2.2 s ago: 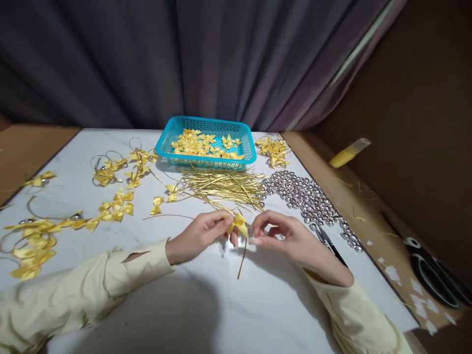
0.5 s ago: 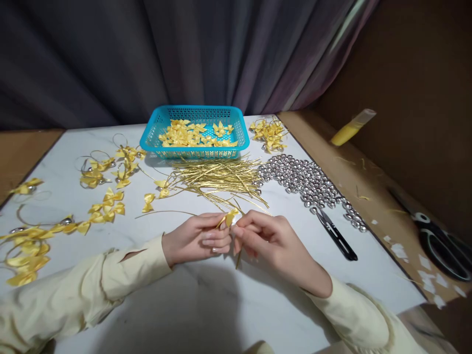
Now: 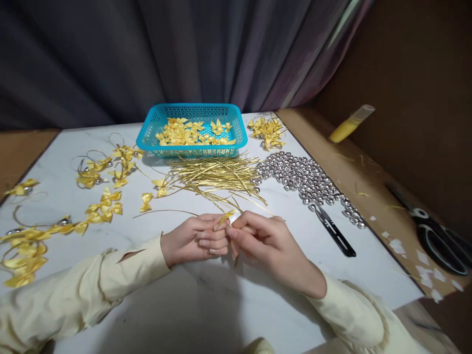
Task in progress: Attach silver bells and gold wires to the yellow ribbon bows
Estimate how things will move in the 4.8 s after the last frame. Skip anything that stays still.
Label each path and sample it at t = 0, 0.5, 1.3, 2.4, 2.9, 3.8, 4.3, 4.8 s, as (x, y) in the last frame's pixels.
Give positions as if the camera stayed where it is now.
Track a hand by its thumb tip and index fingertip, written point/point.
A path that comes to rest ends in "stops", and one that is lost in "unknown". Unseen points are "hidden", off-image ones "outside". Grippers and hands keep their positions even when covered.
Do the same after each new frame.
yellow ribbon bow: (225, 218) (230, 214) (230, 211) (235, 218) (234, 222) (233, 219) (235, 225) (237, 217)
silver bell on gold wire: (219, 251) (217, 250) (215, 242) (216, 243) (215, 244) (211, 243) (211, 241) (210, 239)
left hand: (229, 227)/(217, 231) (227, 214)/(223, 224) (225, 217)/(236, 226) (224, 222)/(231, 230) (230, 220)/(228, 234) (225, 219)/(230, 231) (227, 224)/(231, 236) (224, 211)/(224, 208)
right hand: (232, 231)/(239, 248) (237, 224)/(235, 228) (232, 221)/(224, 224) (251, 205)/(247, 210) (244, 222)/(244, 238) (242, 222)/(233, 231) (244, 226)/(240, 242) (258, 223)/(251, 239)

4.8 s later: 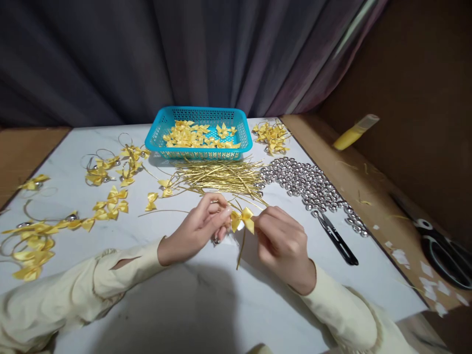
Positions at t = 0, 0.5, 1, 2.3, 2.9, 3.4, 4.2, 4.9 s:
yellow ribbon bow: (242, 219) (241, 220) (239, 220) (237, 224) (239, 224) (238, 229) (239, 236) (245, 222)
left hand: (229, 213)/(229, 211) (235, 227)/(234, 229) (231, 227)/(238, 225) (229, 225)/(234, 227) (228, 228)/(231, 231) (230, 231)/(226, 240) (231, 233)/(235, 236) (226, 231)/(236, 224)
right hand: (262, 227)/(255, 242) (256, 226)/(245, 227) (256, 228)/(243, 225) (251, 231)/(244, 242) (245, 229)/(245, 242) (243, 220)/(244, 231) (241, 232)/(246, 236) (249, 226)/(250, 219)

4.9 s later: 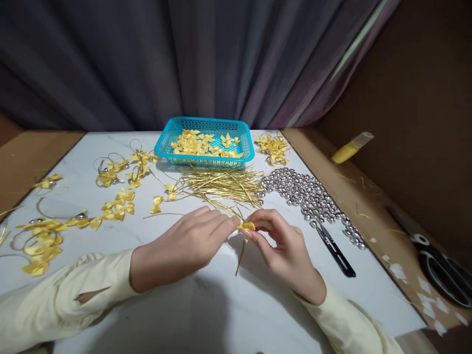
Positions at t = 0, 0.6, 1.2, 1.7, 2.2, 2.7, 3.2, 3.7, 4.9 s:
yellow ribbon bow: (246, 227) (242, 225) (237, 226) (235, 234) (237, 231) (238, 230) (237, 231) stops
silver bell on gold wire: hidden (218, 253) hidden hidden hidden hidden hidden hidden (218, 244)
left hand: (228, 234)/(237, 229) (238, 237)/(235, 235) (233, 233)/(229, 232) (232, 238)/(230, 248) (231, 235)/(230, 246) (230, 234)/(230, 244) (231, 236)/(229, 246) (231, 234)/(227, 245) (232, 232)/(233, 239)
right hand: (249, 231)/(251, 224) (244, 229)/(251, 219) (246, 232)/(239, 218) (238, 238)/(225, 234) (236, 234)/(232, 243) (236, 232)/(234, 246) (236, 232)/(234, 244) (239, 235)/(232, 239) (248, 233)/(243, 234)

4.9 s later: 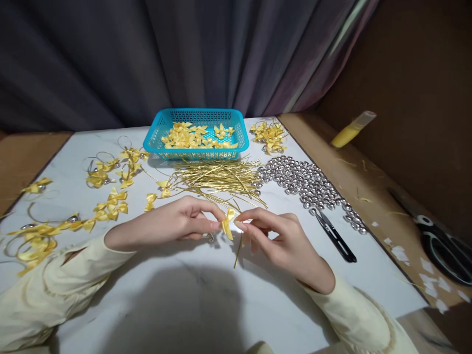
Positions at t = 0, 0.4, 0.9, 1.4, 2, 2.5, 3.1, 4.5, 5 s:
yellow ribbon bow: (228, 222) (227, 224) (230, 235) (233, 237) (237, 231) (234, 232) (237, 230) (238, 235) (235, 231)
silver bell on gold wire: (211, 239) (209, 238) (212, 251) hidden hidden hidden hidden hidden hidden
left hand: (225, 226)/(227, 233) (221, 228)/(225, 232) (227, 239)/(231, 242) (234, 237)/(234, 247) (237, 237)/(236, 249) (235, 237)/(239, 243) (237, 236)/(236, 248) (239, 238)/(225, 246) (235, 239)/(220, 237)
right hand: (242, 225)/(237, 227) (237, 237)/(238, 238) (236, 229)/(244, 247) (236, 229)/(248, 247) (240, 225)/(244, 245) (241, 227)/(242, 247) (242, 228)/(238, 246) (241, 229)/(249, 254) (241, 230)/(245, 256)

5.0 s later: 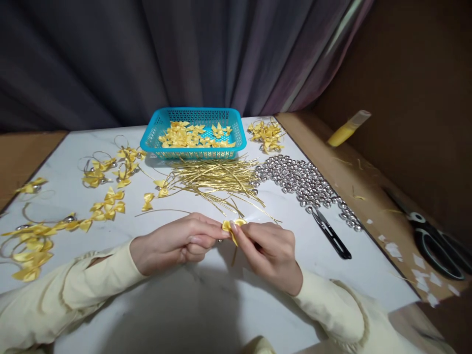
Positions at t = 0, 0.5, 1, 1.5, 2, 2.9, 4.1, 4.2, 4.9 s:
yellow ribbon bow: (232, 229) (230, 219) (225, 214) stops
left hand: (232, 237)/(217, 235) (231, 223)/(225, 230) (225, 218)/(227, 224) (226, 222)/(220, 236) (222, 221)/(228, 229) (217, 225)/(226, 221) (229, 217)/(226, 222) stops
right hand: (237, 228)/(242, 254) (230, 211)/(241, 231) (228, 214)/(240, 217) (228, 214)/(233, 224) (227, 210)/(229, 224) (227, 217)/(225, 220) (230, 218)/(227, 229) (231, 217)/(226, 227) (235, 219)/(225, 214)

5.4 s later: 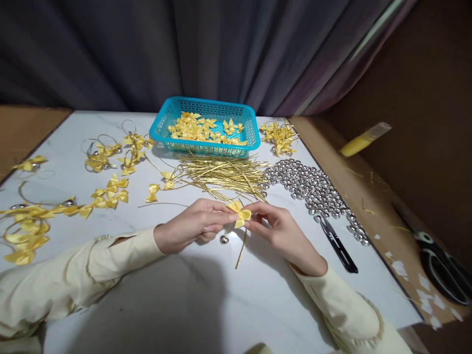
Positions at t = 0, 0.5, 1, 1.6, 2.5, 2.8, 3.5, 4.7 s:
yellow ribbon bow: (240, 213) (238, 206) (236, 213) (239, 217) (241, 233) (242, 235) (243, 229) (244, 223)
left hand: (240, 217)/(237, 222) (241, 209)/(221, 228) (243, 212)/(237, 234) (240, 215)/(234, 237) (244, 226)/(226, 242) (246, 227)/(235, 244) (247, 223)/(236, 241) (244, 220)/(227, 233)
right hand: (241, 221)/(239, 216) (252, 220)/(238, 217) (253, 224)/(238, 221) (245, 215)/(246, 225) (243, 218)/(251, 235) (239, 217)/(255, 239) (247, 219)/(259, 241) (247, 239)/(240, 238)

